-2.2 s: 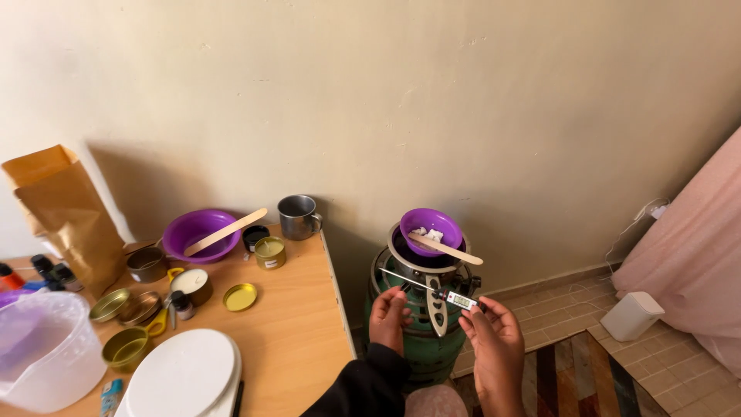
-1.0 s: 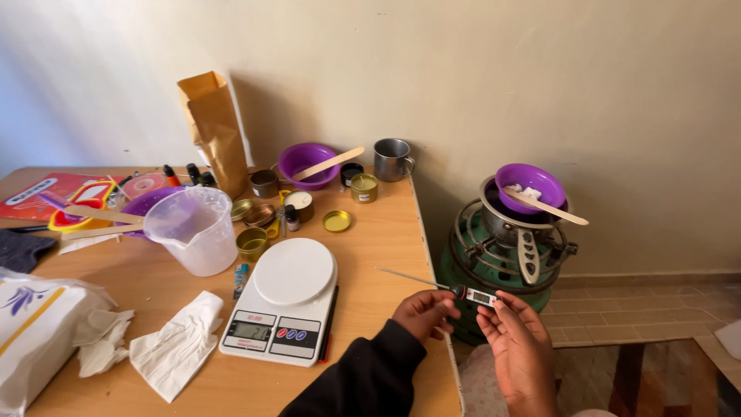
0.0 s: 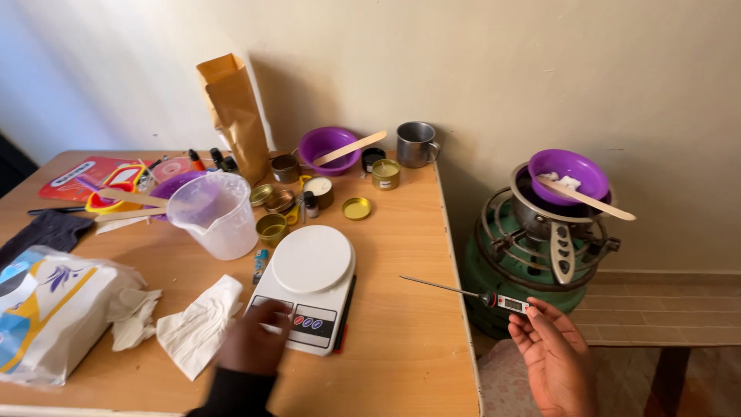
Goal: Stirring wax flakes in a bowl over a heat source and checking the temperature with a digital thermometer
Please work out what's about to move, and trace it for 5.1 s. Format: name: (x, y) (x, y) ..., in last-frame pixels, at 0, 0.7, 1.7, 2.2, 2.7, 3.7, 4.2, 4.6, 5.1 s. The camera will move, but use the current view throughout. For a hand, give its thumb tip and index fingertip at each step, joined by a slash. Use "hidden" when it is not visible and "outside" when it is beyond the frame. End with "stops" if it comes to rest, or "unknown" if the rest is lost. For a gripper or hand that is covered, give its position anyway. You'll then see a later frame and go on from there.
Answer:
digital probe thermometer: (494, 300) (471, 306) (441, 328) (431, 324) (442, 320) (459, 314) (466, 315) (476, 318) (440, 332)
white paper tissue: (199, 324) (316, 277) (396, 306) (349, 288) (190, 264) (205, 303) stops
black probe cover with red end: (346, 313) (346, 313) (346, 313) (346, 313) (346, 313) (352, 301) (389, 315) (321, 267) (309, 270)
left hand: (285, 320)/(288, 313) (290, 289)/(283, 290) (392, 315)/(390, 302) (343, 300)/(340, 295) (182, 266)/(173, 260) (364, 345)/(344, 337) (371, 347)/(365, 322) (323, 281)/(321, 282) (311, 282)/(316, 273)
right hand: (533, 313)/(529, 302) (513, 320)/(507, 306) (459, 342)/(456, 325) (470, 336)/(464, 322) (477, 331)/(470, 321) (493, 330)/(488, 320) (499, 333)/(497, 323) (516, 343)/(518, 327) (478, 356)/(484, 335)

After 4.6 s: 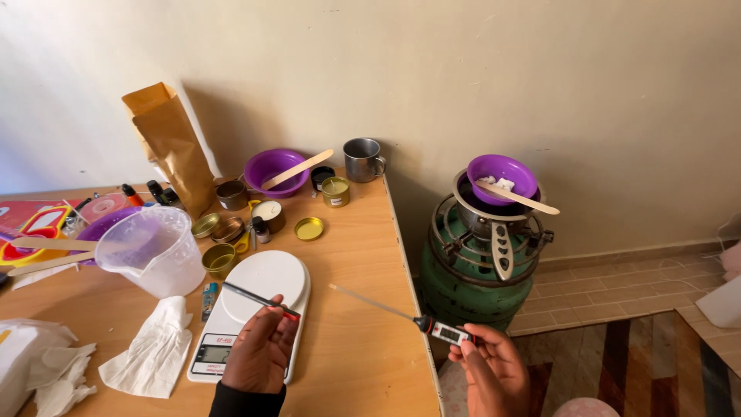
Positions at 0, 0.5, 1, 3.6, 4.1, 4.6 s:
digital probe thermometer: (431, 326) (393, 345) (393, 345) hidden hidden hidden
black probe cover with red end: (261, 300) (252, 304) (262, 305) (329, 210) hidden hidden
wooden stirring stick: (518, 198) (518, 198) (518, 198) (518, 198) (518, 198) (506, 161)
small purple bowl of wax flakes: (501, 180) (501, 180) (501, 180) (501, 180) (501, 180) (494, 139)
left hand: (276, 310)/(275, 311) (264, 313)/(269, 302) (277, 314)/(281, 303) (476, 151)/(483, 152) (432, 170)/(436, 172) (475, 167)/(462, 162)
right hand: (468, 345)/(470, 328) (431, 364)/(434, 343) (429, 362)/(432, 341) unknown

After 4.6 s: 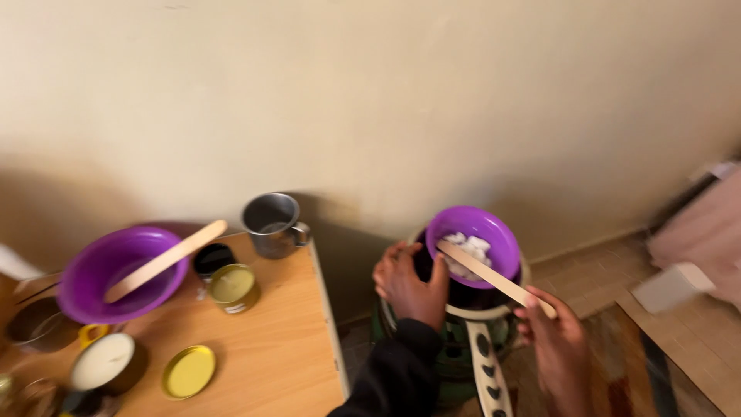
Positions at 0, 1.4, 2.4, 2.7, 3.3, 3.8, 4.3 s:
wooden stirring stick: (496, 278) (505, 311) (506, 304) (511, 307) (504, 313) (508, 303) (505, 288)
small purple bowl of wax flakes: (472, 246) (460, 267) stops
left hand: (440, 259)/(420, 248) (416, 260)/(416, 254) (416, 263)/(417, 256) (415, 262)/(417, 257) (418, 262)/(418, 258) (417, 264)/(422, 266) (419, 265)/(422, 266)
right hand: (532, 303)/(530, 290) (520, 329)/(513, 310) (531, 329)/(522, 302) (543, 326)/(533, 306) (524, 311)/(521, 313) (516, 316)/(517, 306) (511, 310)/(511, 294)

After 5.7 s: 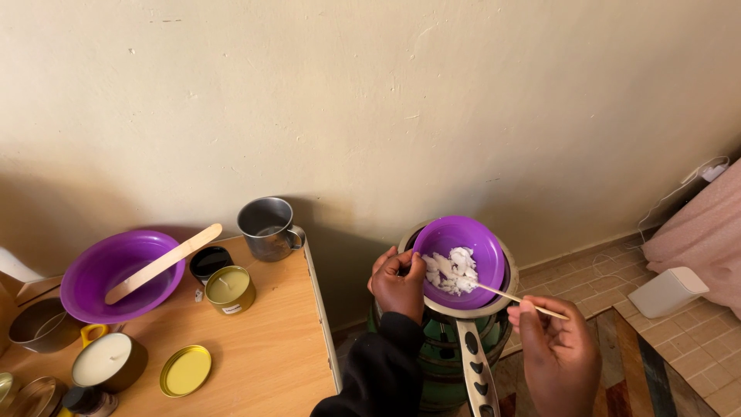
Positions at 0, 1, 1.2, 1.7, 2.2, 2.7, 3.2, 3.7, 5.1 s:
wooden stirring stick: (514, 298) (508, 285) (509, 282) (511, 293) (505, 298) (506, 283) (497, 270) (514, 288) (507, 296)
right hand: (524, 307)/(525, 302) (516, 304)/(520, 293) (518, 301)/(523, 289) (529, 306)/(531, 299) (524, 305)/(525, 303) (514, 301)/(518, 291) (503, 293)/(506, 279) (533, 309)/(528, 295) (531, 301)/(531, 301)

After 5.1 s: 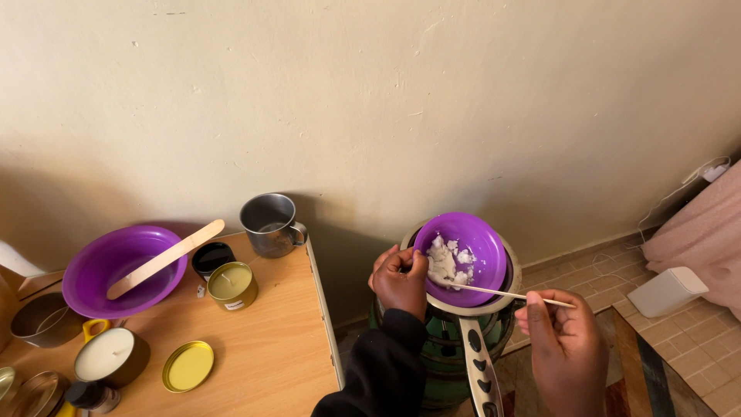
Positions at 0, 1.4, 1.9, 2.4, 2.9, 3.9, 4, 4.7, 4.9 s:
wooden stirring stick: (509, 294) (516, 296) (517, 297) (512, 297) (520, 297) (511, 293) (507, 294) (492, 297) (502, 299)
right hand: (534, 300)/(533, 299) (545, 310)/(540, 300) (546, 315)/(542, 303) (537, 315)/(528, 301) (551, 314)/(545, 302) (535, 318)/(531, 302) (531, 319)/(528, 302) (509, 323)/(501, 305) (521, 331)/(514, 310)

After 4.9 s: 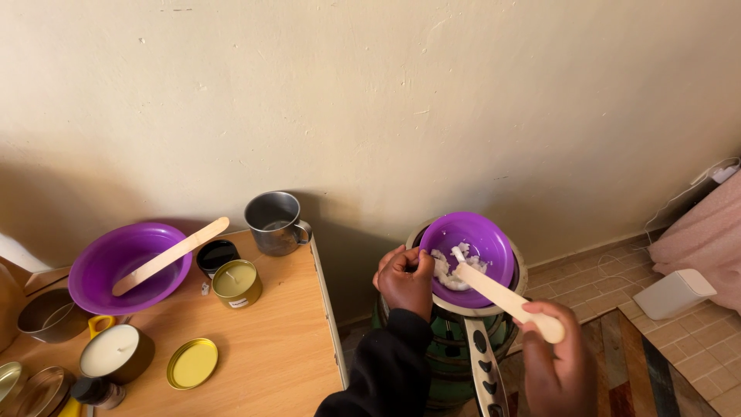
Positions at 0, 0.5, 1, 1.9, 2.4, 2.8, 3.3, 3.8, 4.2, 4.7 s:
wooden stirring stick: (508, 300) (513, 290) (507, 304) (510, 283) (499, 290) (514, 304) (507, 298) (503, 285) (514, 289) (498, 301)
right hand: (528, 333)/(521, 312) (525, 316)/(528, 300) (532, 312)/(530, 311) (525, 304)/(526, 292) (515, 312)/(515, 299) (537, 329)/(530, 312) (537, 315)/(526, 304) (535, 305)/(530, 296) (543, 309)/(540, 301) (514, 311)/(514, 308)

